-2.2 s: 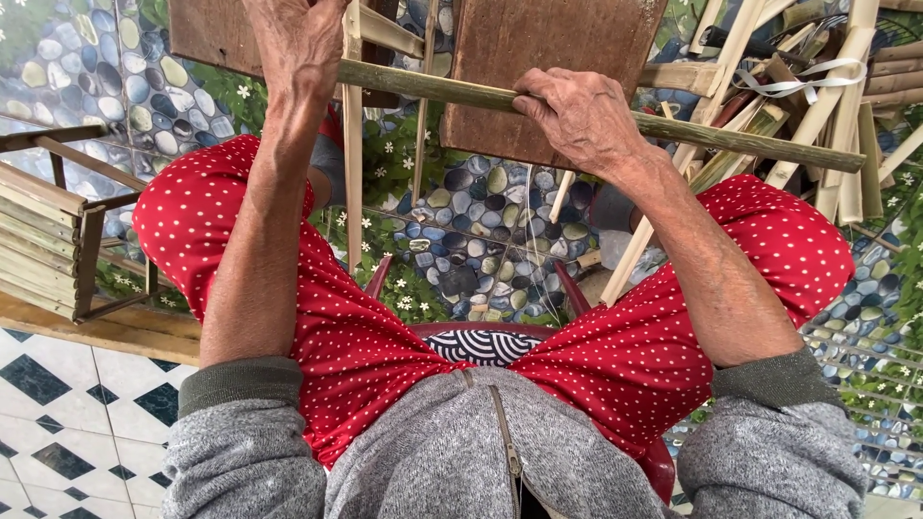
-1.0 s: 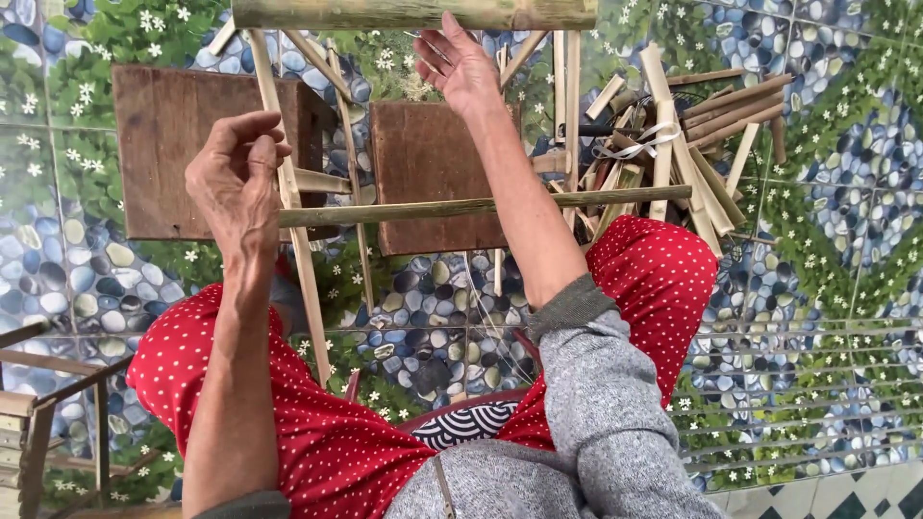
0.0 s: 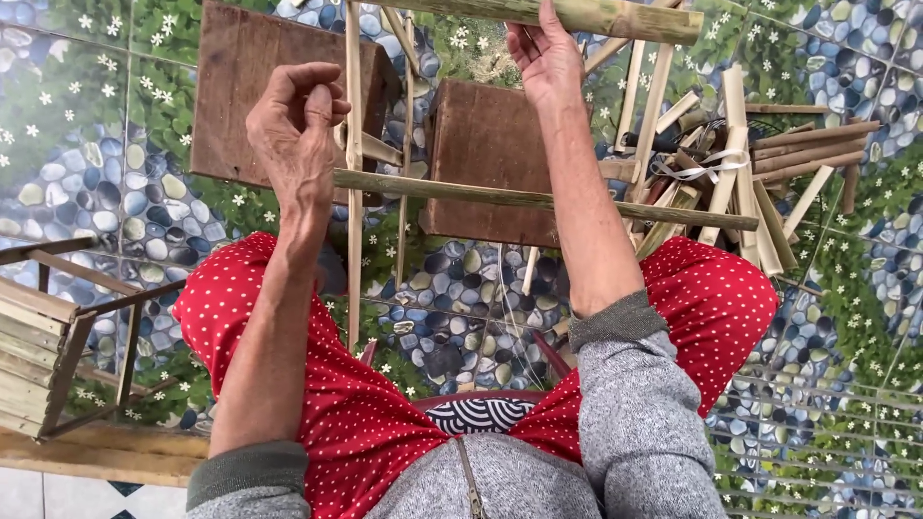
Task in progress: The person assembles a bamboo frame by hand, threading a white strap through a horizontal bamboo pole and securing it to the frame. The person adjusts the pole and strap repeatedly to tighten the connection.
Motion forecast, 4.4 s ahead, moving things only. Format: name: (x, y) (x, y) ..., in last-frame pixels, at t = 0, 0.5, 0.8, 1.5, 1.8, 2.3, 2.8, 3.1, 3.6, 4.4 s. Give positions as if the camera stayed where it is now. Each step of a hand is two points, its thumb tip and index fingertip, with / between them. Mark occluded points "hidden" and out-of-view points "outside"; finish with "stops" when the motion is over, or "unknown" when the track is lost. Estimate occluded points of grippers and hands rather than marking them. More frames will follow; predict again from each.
thin green bamboo pole: (537, 200) (537, 200) (537, 200) (537, 200) (537, 200) (537, 200) (537, 200) (537, 200) (554, 204) (556, 201)
left hand: (319, 86)/(333, 71) (327, 85)/(340, 73) (329, 86)/(344, 74) (350, 82)/(365, 71) (358, 82)/(375, 71) (348, 67)/(366, 57) (346, 61)/(356, 77) (343, 69)/(348, 82) (328, 86)/(274, 71) (357, 89)/(350, 90)
right hand: (542, 5)/(534, 11) (539, 14)/(531, 18) (538, 17)/(530, 16) (533, 156)/(522, 141) (488, 213)/(476, 210) (456, 277)/(449, 269) (461, 271)/(460, 273) (459, 258)/(460, 257) (491, 201)/(473, 180) (487, 200)/(473, 182)

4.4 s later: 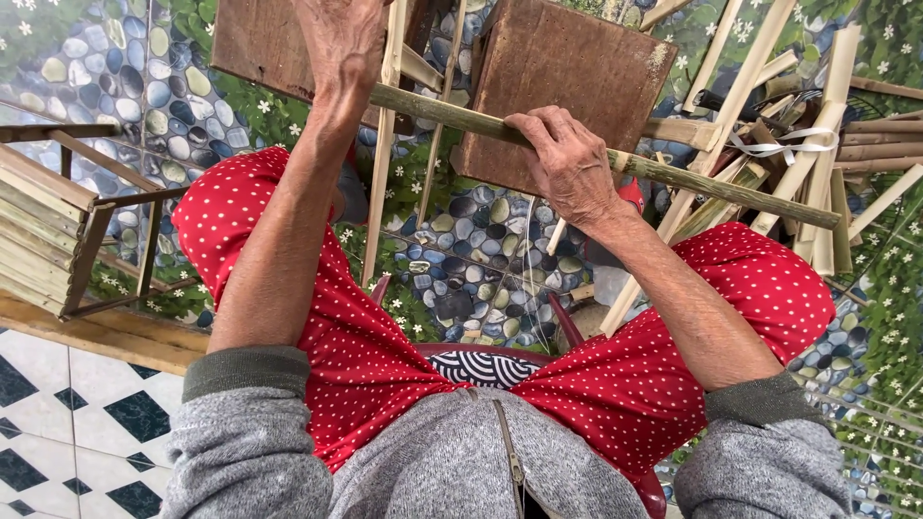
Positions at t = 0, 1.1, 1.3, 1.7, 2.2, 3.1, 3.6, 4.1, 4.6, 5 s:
left hand: outside outside outside outside outside (496, 68)/(501, 34) (514, 122)/(523, 73) (516, 122)/(525, 82) stops
right hand: (525, 143)/(512, 120) (490, 197)/(481, 187) (508, 208)/(497, 173) (512, 214)/(508, 171) (515, 210)/(510, 171) (513, 214)/(511, 173) stops

